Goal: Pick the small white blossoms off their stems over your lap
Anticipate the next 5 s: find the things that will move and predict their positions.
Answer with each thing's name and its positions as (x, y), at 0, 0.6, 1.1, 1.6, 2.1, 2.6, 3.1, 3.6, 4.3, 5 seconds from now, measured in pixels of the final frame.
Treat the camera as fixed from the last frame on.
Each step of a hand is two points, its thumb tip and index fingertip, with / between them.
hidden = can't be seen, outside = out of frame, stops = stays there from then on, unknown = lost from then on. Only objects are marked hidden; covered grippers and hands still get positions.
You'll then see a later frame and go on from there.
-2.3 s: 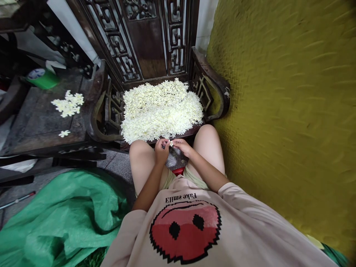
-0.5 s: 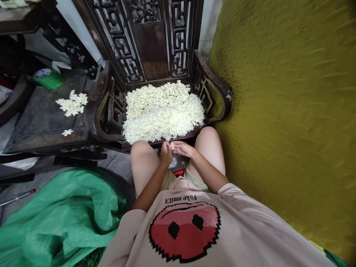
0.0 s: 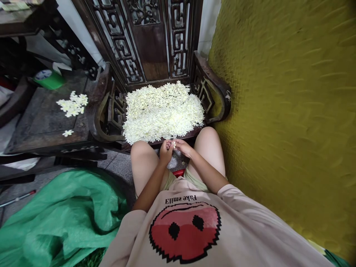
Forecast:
left hand: (172, 144)/(172, 143) (173, 144)/(174, 144) (162, 142)/(163, 143) (169, 144)/(168, 146) (171, 144)/(169, 147) (172, 142)/(169, 145) (172, 142)/(171, 144) (171, 141)/(171, 143) (168, 144)/(169, 145) (167, 144)/(167, 146)
right hand: (172, 142)/(172, 143) (173, 142)/(174, 144) (179, 140)/(178, 140) (176, 144)/(175, 143) (173, 141)/(172, 142) (172, 141)/(172, 143) (173, 140)/(172, 142) (172, 141)/(172, 142) (173, 140)/(173, 141) (169, 144)/(171, 147)

